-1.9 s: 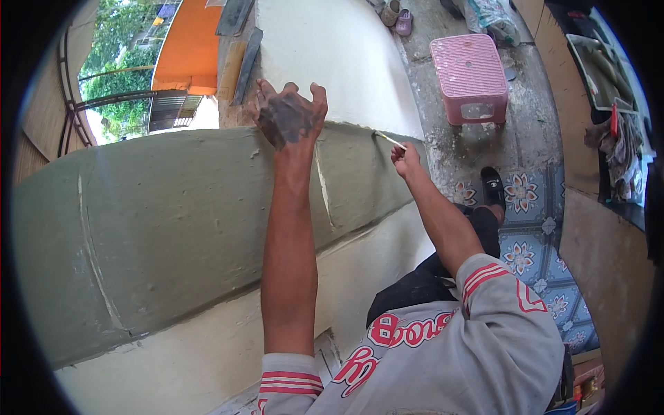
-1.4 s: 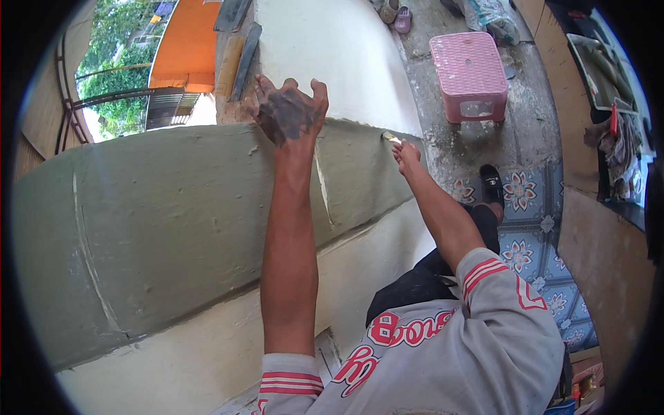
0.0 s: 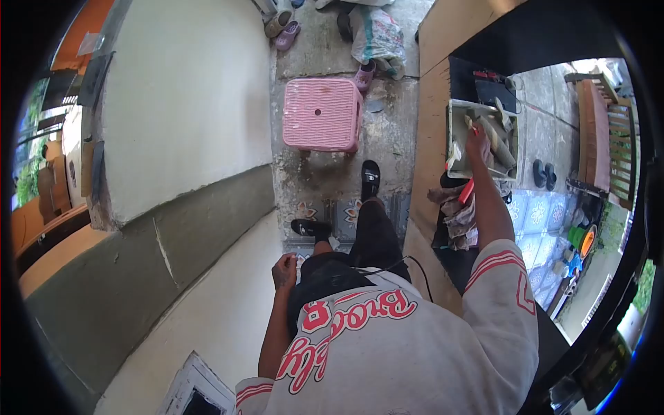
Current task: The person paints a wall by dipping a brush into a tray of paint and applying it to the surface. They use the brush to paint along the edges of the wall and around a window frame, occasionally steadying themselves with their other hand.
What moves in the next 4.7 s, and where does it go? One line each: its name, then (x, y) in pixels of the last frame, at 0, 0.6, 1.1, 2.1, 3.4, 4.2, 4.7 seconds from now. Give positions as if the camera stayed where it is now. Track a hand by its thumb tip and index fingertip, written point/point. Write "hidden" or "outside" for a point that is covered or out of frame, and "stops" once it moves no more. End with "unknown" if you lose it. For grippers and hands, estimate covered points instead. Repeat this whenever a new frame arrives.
small paintbrush with white and red handle: (471, 124) (475, 125) (491, 141) (253, 193) (241, 188) (228, 189) (245, 182)
left hand: (292, 255)/(293, 254) (296, 250)/(295, 249) (295, 255)/(295, 254) (257, 250)/(261, 250) (242, 227)/(244, 222) (234, 214)/(228, 206) (244, 222)/(240, 215)
right hand: (470, 128)/(473, 122) (472, 130)/(473, 127) (486, 145)/(482, 145) (265, 198)/(263, 194) (250, 191)/(249, 190) (241, 192)/(238, 191) (252, 184)/(251, 184)

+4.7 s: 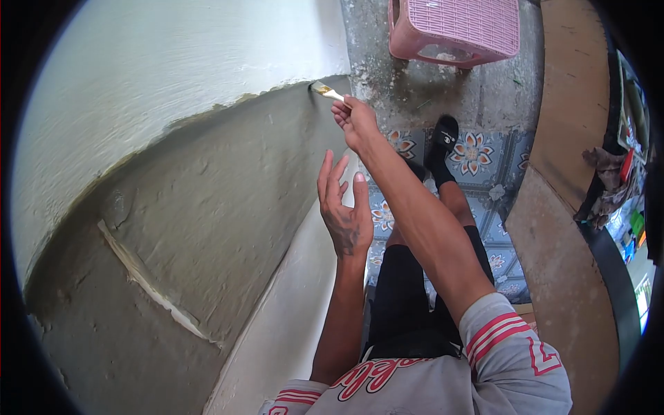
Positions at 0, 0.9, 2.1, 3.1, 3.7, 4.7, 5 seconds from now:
small paintbrush with white and red handle: (332, 93) (345, 96) (350, 91) (357, 86) (349, 93) (345, 102) (351, 99)
left hand: (359, 176)/(345, 158) (356, 187)/(349, 173) (362, 192)/(356, 178) (374, 184)/(366, 175) (391, 189)/(385, 178) (391, 210)/(385, 198) (397, 208)/(391, 197)
right hand: (346, 96)/(344, 97) (356, 97)/(352, 98) (358, 94)/(355, 95) (364, 88)/(361, 89) (368, 96)/(364, 98) (350, 104)/(351, 103) (353, 100)/(355, 98)

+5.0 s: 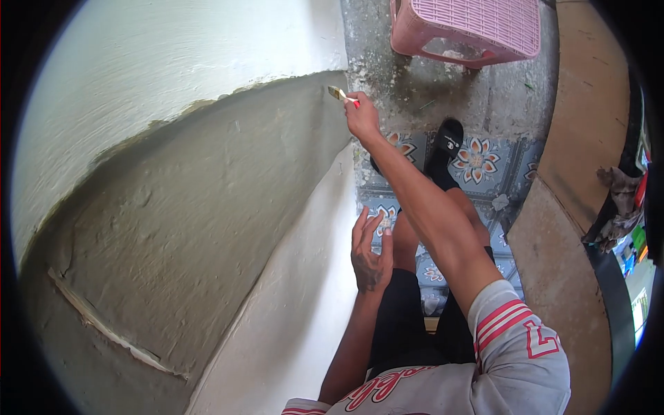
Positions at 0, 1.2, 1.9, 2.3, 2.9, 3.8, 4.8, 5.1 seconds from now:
small paintbrush with white and red handle: (343, 98) hidden hidden hidden (639, 209) (344, 112) (326, 110) (326, 106)
left hand: (387, 231)/(382, 216) (536, 199)/(526, 178) (536, 216)/(525, 195) (485, 272)/(478, 252) (416, 288)/(410, 276) (397, 272)/(393, 258) (369, 260)/(364, 247) (371, 259)/(367, 246)

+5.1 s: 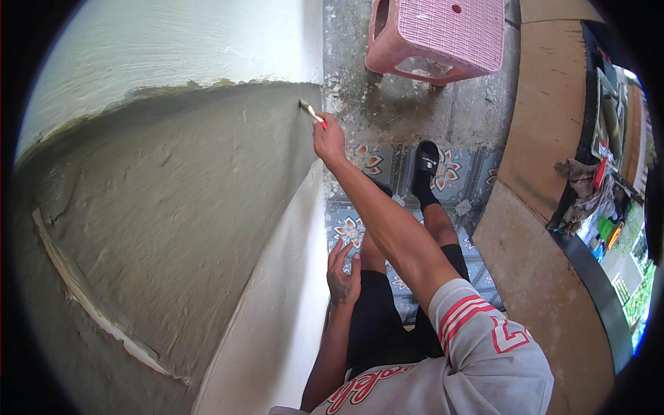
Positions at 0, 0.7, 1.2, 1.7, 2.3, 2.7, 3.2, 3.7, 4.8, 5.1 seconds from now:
small paintbrush with white and red handle: (312, 113) (316, 106) (316, 106) (312, 118) (311, 125) (298, 129) (298, 133) (294, 140) (309, 134) (298, 136)
left hand: (357, 255)/(351, 243) (355, 259)/(349, 250) (355, 258)/(349, 248) (363, 252)/(358, 240) (357, 242)/(348, 229) (366, 252)/(356, 237) (367, 256)/(353, 239) (370, 259)/(359, 242) (377, 257)/(362, 241) (376, 260)/(363, 244)
right hand: (315, 121)/(316, 116) (317, 111)/(320, 108) (317, 111)/(320, 106) (315, 128)/(317, 121) (315, 137)/(317, 129) (308, 151)/(309, 137) (306, 153)/(306, 138) (301, 162)/(302, 146) (312, 150)/(315, 135) (301, 152)/(305, 137)

